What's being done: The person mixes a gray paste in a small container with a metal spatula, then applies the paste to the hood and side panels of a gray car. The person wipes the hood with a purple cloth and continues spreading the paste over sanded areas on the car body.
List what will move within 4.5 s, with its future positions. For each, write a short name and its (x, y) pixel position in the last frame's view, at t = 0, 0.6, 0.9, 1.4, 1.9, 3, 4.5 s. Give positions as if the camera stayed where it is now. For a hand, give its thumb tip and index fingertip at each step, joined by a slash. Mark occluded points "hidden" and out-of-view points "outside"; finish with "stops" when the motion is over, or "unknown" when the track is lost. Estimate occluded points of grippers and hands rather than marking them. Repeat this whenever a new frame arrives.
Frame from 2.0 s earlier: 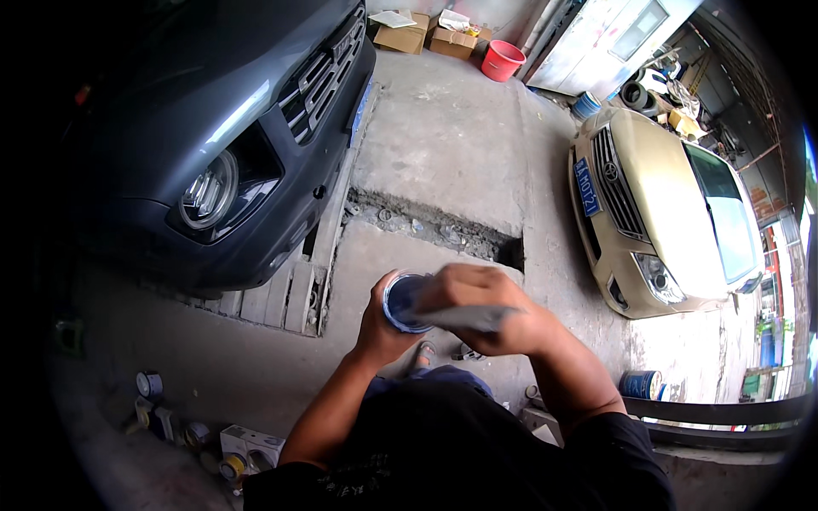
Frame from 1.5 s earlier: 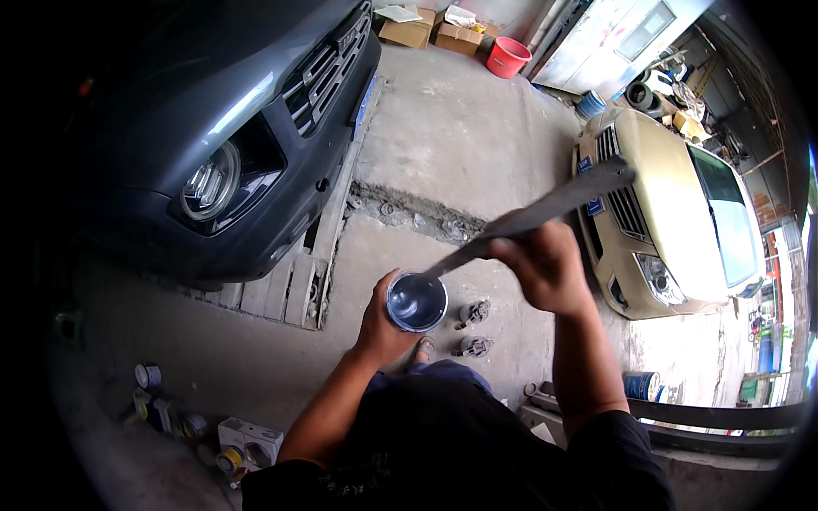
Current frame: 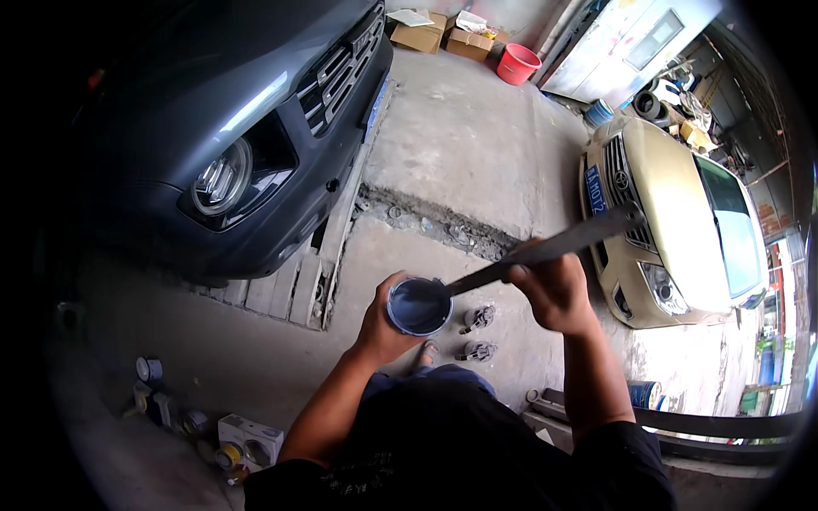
small cup of gray paste: (419, 307) (426, 297) (424, 296) (423, 300) (418, 301) (387, 290) (249, 236)
long flat metal spatula: (537, 253) (505, 322) (504, 322) (524, 220) (503, 292) (499, 233) (256, 127)
left hand: (438, 326)/(410, 272) (442, 323)/(413, 263) (445, 321)/(415, 263) (441, 323)/(406, 265) (437, 320)/(404, 267) (411, 304)/(363, 261) (273, 244)/(217, 226)
right hand: (501, 271)/(500, 267) (467, 311)/(468, 304) (462, 319)/(461, 310) (478, 261)/(481, 249) (484, 302)/(485, 293) (491, 237)/(491, 235) (241, 155)/(247, 149)

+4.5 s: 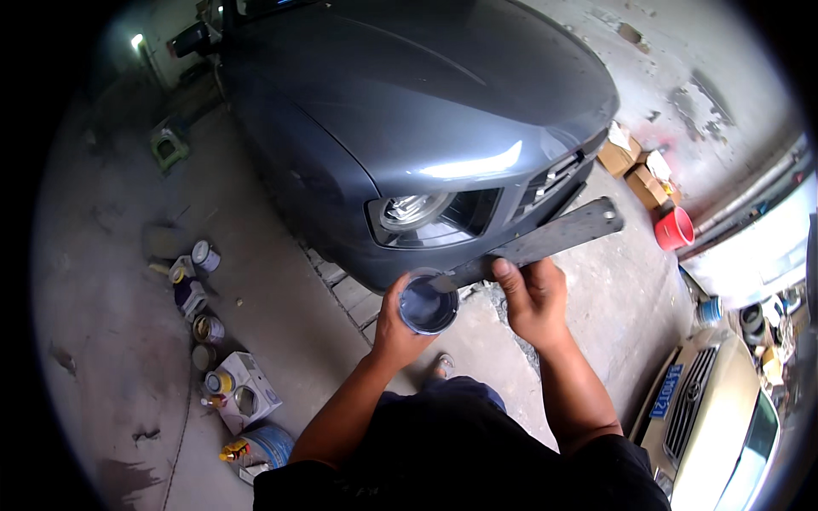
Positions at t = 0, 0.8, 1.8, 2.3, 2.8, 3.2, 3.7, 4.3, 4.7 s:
small cup of gray paste: (428, 304) (340, 246) (351, 222) (371, 218) (372, 219) (380, 220) (311, 257) (154, 292) (138, 327)
long flat metal spatula: (527, 247) (411, 202) (432, 203) (443, 184) (442, 179) (452, 171) (258, 187) (136, 265) (108, 366)
left hand: (442, 324)/(405, 273) (350, 269)/(329, 216) (360, 242)/(339, 194) (388, 233)/(351, 199) (388, 233)/(350, 203) (395, 240)/(356, 203) (322, 274)/(299, 240) (163, 298)/(143, 286) (141, 318)/(137, 327)
right hand: (498, 263)/(503, 257) (408, 197)/(412, 198) (470, 193)/(469, 190) (480, 171)/(477, 164) (475, 166)/(472, 163) (471, 155)/(470, 152) (262, 212)/(262, 193) (178, 231)/(183, 242) (206, 288)/(204, 284)

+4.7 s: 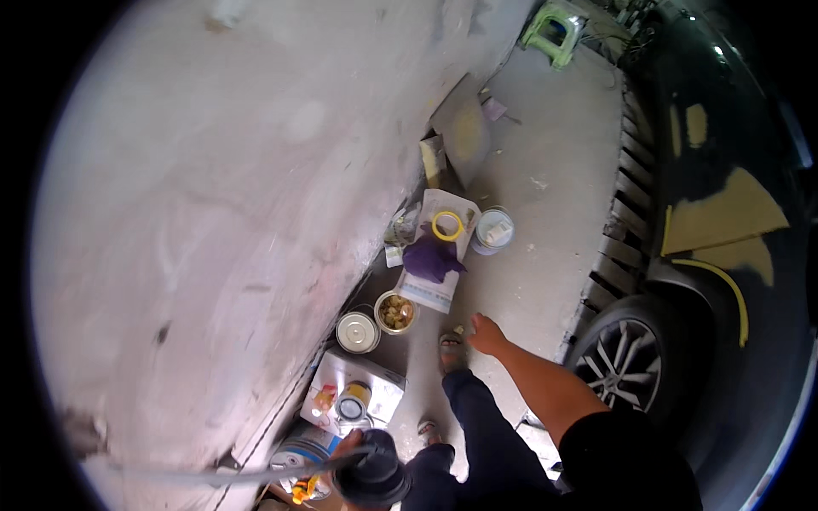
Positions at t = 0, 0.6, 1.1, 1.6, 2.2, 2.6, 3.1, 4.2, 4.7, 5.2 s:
small cup of gray paste: (371, 474) (367, 378) (354, 436) (432, 421) outside outside outside outside outside (670, 451)
long flat metal spatula: (230, 478) (206, 455) (178, 424) (362, 291) (707, 502) outside outside (696, 490) (699, 463) (747, 350)
purple cloth: (432, 258) (423, 257) (537, 251) outside outside outside outside outside outside (772, 417)
left hand: (383, 444)/(352, 429) (357, 370)/(310, 368) (394, 437)/(296, 387) (444, 439)/(424, 378) outside outside outside outside/(639, 510) outside (666, 462)/(696, 410)
right hand: (470, 334)/(470, 318) (429, 267)/(424, 255) (575, 260)/(535, 241) outside/(670, 480) outside outside outside outside outside (769, 393)/(781, 388)

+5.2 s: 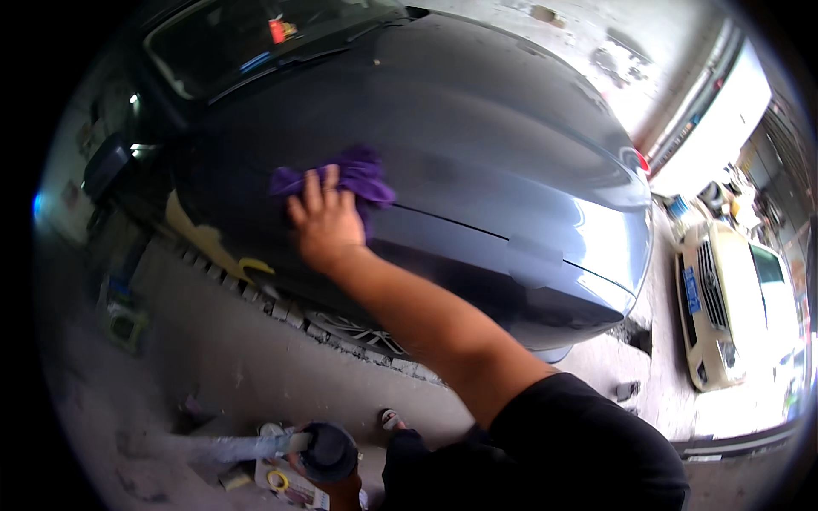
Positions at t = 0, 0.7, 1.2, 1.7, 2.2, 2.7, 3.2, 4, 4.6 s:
small cup of gray paste: (327, 454) (327, 412) (315, 413) (355, 402) (411, 402) (487, 397) (526, 395) (538, 386) (446, 369)
long flat metal spatula: (217, 448) (213, 364) (198, 361) (246, 321) (328, 307) (461, 305) (521, 309) (541, 295) (418, 252)
purple cloth: (337, 184) (593, 280) (404, 284) (497, 338) (587, 338) (562, 346) (592, 300) (557, 312) (512, 286)
left hand: (347, 441)/(290, 433) (358, 417)/(298, 390) (341, 416)/(279, 389) (380, 416)/(321, 366) (433, 417)/(383, 358) (508, 412)/(463, 357) (544, 406)/(505, 355) (555, 403)/(520, 348) (461, 393)/(432, 321)
right hand: (295, 231)/(295, 194) (565, 280)/(590, 269) (404, 322)/(387, 305) (464, 332)/(503, 329) (581, 324)/(589, 328) (573, 339)/(570, 338) (581, 307)/(601, 292) (555, 328)/(570, 313) (516, 307)/(527, 286)

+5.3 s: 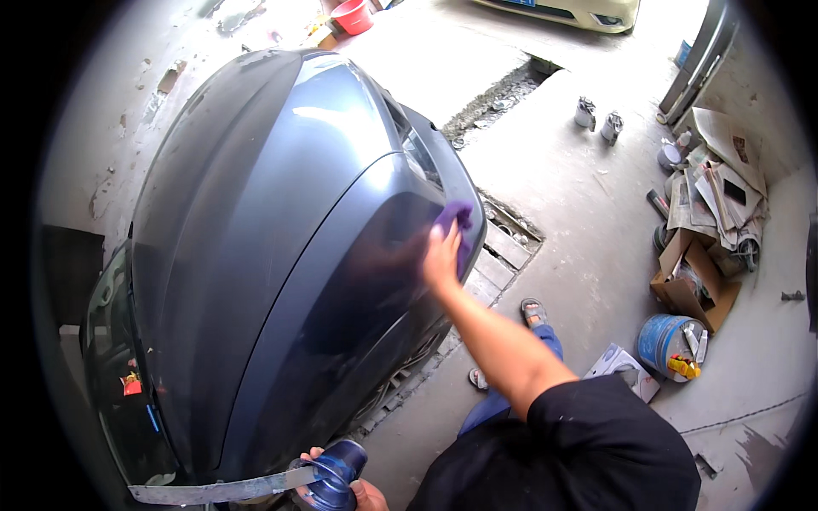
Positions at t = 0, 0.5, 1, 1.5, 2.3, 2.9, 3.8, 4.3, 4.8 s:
small cup of gray paste: (332, 478) (335, 475) (339, 482) (367, 477) (376, 402) (482, 234) (493, 216) (516, 163) (516, 178)
long flat metal spatula: (224, 492) (223, 493) (232, 493) (250, 508) (256, 403) (371, 134) (507, 107) (453, 50) (491, 45)
purple cloth: (455, 230) (389, 306) (294, 287) (431, 135) (249, 140) stops
left hand: (353, 481)/(293, 463) (356, 482)/(295, 459) (363, 484)/(304, 467) (395, 470)/(326, 464) (417, 388)/(339, 395) (511, 234)/(439, 227) (528, 216)/(457, 205) (543, 160)/(482, 165) (537, 166)/(481, 181)
right hand: (428, 234)/(447, 222) (379, 336)/(379, 313) (295, 334)/(276, 305) (431, 121)/(431, 97) (261, 150)/(263, 148) (398, 150)/(394, 134) (500, 141)/(486, 136) (494, 80)/(485, 78) (507, 69)/(494, 70)

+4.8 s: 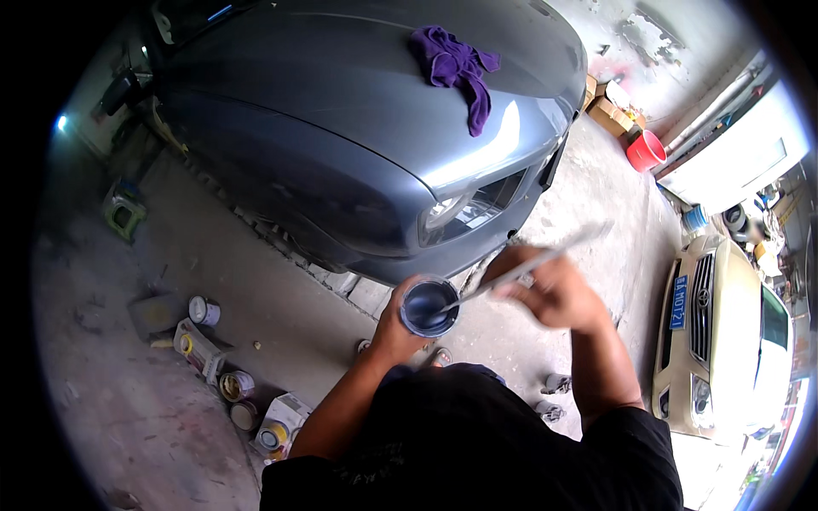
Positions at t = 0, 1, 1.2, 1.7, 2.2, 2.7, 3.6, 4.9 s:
small cup of gray paste: (429, 308) (406, 297) (413, 300) (426, 321) (410, 310) (418, 305) (419, 288) (429, 282)
long flat metal spatula: (518, 271) (465, 290) (450, 238) (429, 209) (411, 186) (429, 181) (532, 208) (546, 208)
left hand: (446, 328)/(421, 276) (416, 327)/(403, 265) (420, 327)/(406, 266) (434, 347)/(427, 286) (425, 334)/(403, 277) (427, 330)/(411, 268) (431, 316)/(410, 252) (444, 309)/(419, 249)
right hand: (490, 286)/(488, 274) (434, 290)/(433, 274) (423, 274)/(420, 263) (495, 273)/(506, 250) (642, 279)/(605, 302) (437, 232)/(443, 212) (486, 252)/(486, 238) (500, 250)/(501, 235)

